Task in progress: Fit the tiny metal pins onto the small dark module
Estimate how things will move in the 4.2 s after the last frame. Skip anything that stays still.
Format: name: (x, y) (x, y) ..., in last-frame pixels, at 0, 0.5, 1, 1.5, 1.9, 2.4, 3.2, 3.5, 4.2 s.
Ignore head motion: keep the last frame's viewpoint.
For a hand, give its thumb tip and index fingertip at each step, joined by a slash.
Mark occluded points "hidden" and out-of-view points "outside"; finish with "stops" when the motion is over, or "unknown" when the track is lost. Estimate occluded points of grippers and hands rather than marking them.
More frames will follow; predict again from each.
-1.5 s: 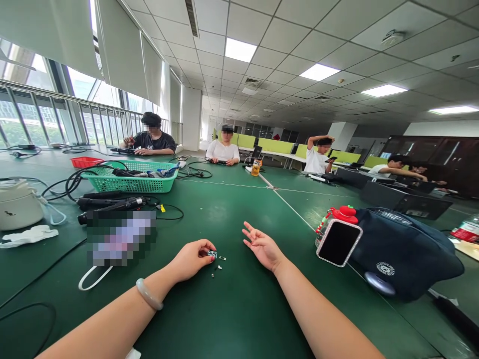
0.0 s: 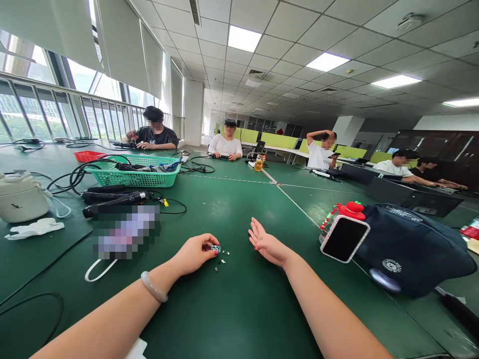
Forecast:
left hand: (220, 251)/(218, 247) (220, 251)/(219, 247) (220, 251)/(219, 247) (218, 241)/(217, 239) (218, 241)/(217, 240) (219, 243)/(218, 241) (218, 245)/(218, 242) (218, 247)/(218, 244) (217, 241)/(216, 236)
right hand: (260, 250)/(252, 217) (260, 251)/(249, 219) (260, 251)/(247, 221) (226, 266)/(219, 251) (219, 266)/(214, 268) (221, 263)/(213, 267) (225, 260)/(214, 263) (225, 260)/(215, 264) (231, 251)/(222, 248)

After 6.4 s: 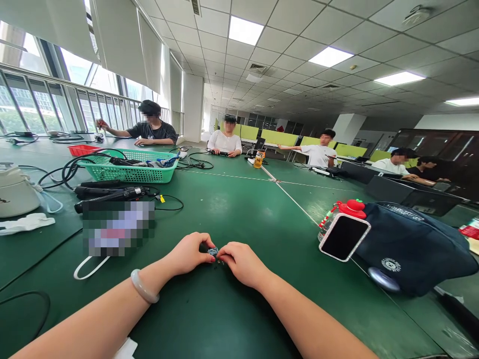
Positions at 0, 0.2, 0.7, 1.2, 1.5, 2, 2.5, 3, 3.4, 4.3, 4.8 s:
right hand: (223, 256)/(217, 261) (222, 256)/(216, 259) (245, 235)/(239, 219) (355, 279)/(329, 244) (305, 280)/(274, 251) (223, 248)/(217, 239) (225, 244)/(227, 231) (222, 250)/(222, 229) (223, 249)/(222, 227) (226, 246)/(224, 232) (222, 256)/(219, 260)

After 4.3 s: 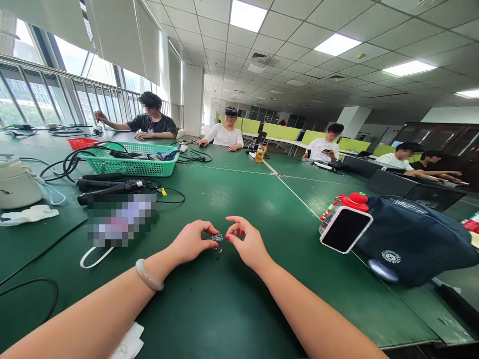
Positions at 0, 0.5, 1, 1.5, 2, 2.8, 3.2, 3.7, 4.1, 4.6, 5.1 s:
right hand: (228, 237)/(226, 223) (224, 247)/(221, 251) (222, 250)/(221, 253) (230, 247)/(226, 250) (232, 241)/(230, 245) (225, 242)/(222, 245) (222, 242)/(218, 243) (224, 241)/(219, 239) (217, 259)/(216, 260) (226, 240)/(221, 242) (226, 240)/(217, 236)

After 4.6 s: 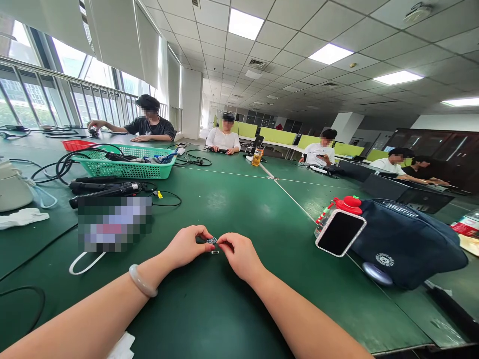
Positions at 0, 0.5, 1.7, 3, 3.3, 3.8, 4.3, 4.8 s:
left hand: (213, 247)/(210, 243) (216, 246)/(212, 244) (214, 239)/(214, 237) (215, 242)/(215, 235) (215, 242)/(214, 235) (216, 244)/(217, 238) (217, 246)/(221, 237) (216, 246)/(221, 236)
right hand: (221, 245)/(216, 246) (221, 244)/(213, 240) (215, 255)/(213, 255) (220, 253)/(218, 255) (222, 250)/(221, 254) (223, 237)/(219, 241) stops

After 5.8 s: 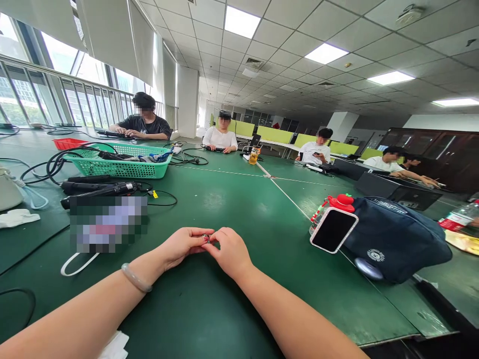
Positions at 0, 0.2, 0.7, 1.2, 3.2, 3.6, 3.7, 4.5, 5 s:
left hand: (211, 239)/(216, 234) (200, 235)/(204, 228) (157, 226)/(161, 225) (165, 223)/(166, 223) (213, 234)/(214, 235) (212, 232)/(212, 233) (211, 231)/(212, 231) (210, 234)/(210, 234) (207, 232)/(210, 231)
right hand: (206, 244)/(210, 244) (206, 244)/(211, 243) (212, 242)/(214, 245) (217, 241)/(214, 245) unknown

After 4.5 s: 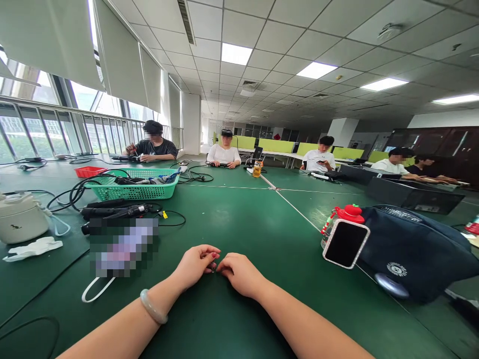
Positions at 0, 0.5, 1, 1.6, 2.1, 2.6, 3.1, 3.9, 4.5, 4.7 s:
small dark circuit module: (213, 261) (215, 258) (217, 255) (218, 254) (218, 253) (219, 254) (221, 254) (221, 255) (211, 253) (211, 253)
left hand: (220, 254)/(220, 254) (218, 252)/(220, 250) (222, 262)/(226, 250) (225, 261)/(227, 250) (225, 259)/(227, 250) (224, 259)/(226, 248) (223, 260)/(226, 247) (222, 261)/(228, 248) (213, 257)/(220, 250) (213, 258)/(220, 254)
right hand: (224, 270)/(216, 274) (228, 267)/(216, 266) (226, 259)/(220, 257) (224, 256)/(218, 255) (225, 258)/(218, 256) (228, 253)/(223, 257) (228, 254)/(225, 257) (226, 255)/(226, 260) (228, 279)/(226, 274) (225, 273)/(222, 276)

